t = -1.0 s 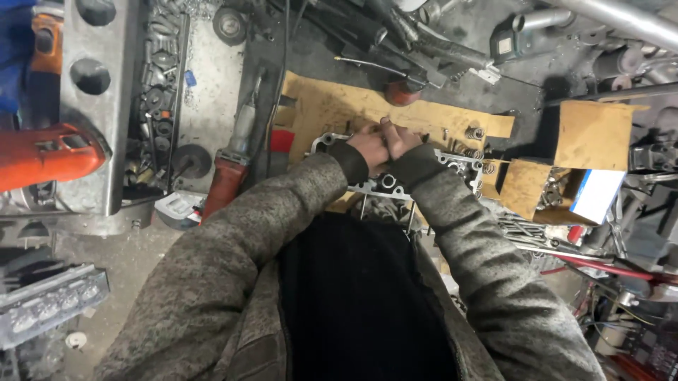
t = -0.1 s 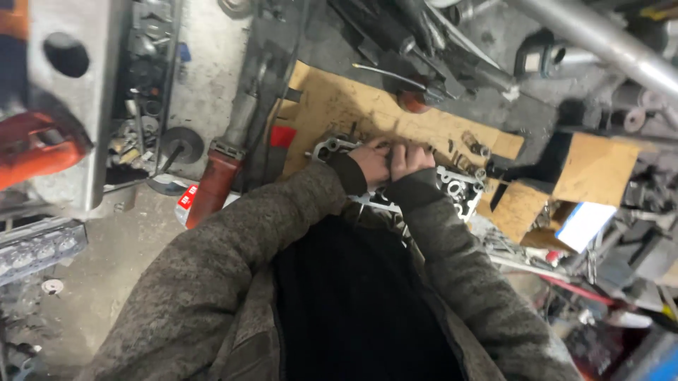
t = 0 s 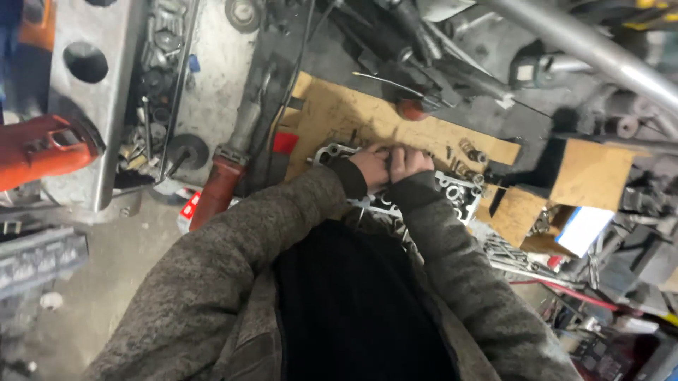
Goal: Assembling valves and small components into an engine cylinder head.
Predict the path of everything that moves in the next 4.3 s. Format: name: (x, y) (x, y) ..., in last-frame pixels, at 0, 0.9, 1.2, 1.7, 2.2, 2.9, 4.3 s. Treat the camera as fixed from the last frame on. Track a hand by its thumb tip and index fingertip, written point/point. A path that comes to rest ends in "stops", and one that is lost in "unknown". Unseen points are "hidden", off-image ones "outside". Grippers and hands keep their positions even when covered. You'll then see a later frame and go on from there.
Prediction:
metal socket tool: (389, 158) (420, 171) (411, 167) (416, 171) (421, 165) (448, 159) (440, 170)
thin metal pick: (458, 178) (475, 203) (469, 191) (474, 184) (480, 194) hidden (486, 176)
left hand: (383, 184)/(386, 177) (407, 198)/(414, 188) (409, 190)/(419, 180) (409, 191)/(420, 183) (416, 198)/(432, 181) (443, 199)/(446, 186) (428, 188)/(430, 185)
right hand: (392, 164)/(393, 151) (414, 174)/(423, 152) (417, 178)/(423, 152) (423, 172)/(424, 156) (424, 171)/(429, 149) (460, 144)/(433, 156) (439, 167)/(441, 155)

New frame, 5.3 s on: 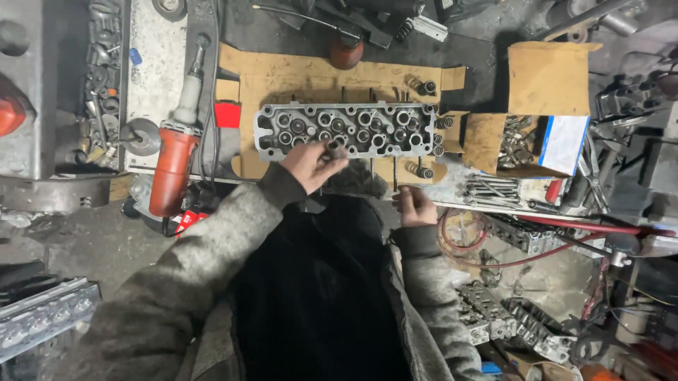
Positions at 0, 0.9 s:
metal socket tool: (336, 152) (287, 183)
left hand: (345, 162)/(340, 157) (301, 180)/(295, 176)
right hand: (407, 187)/(401, 187) (392, 178)/(388, 191)

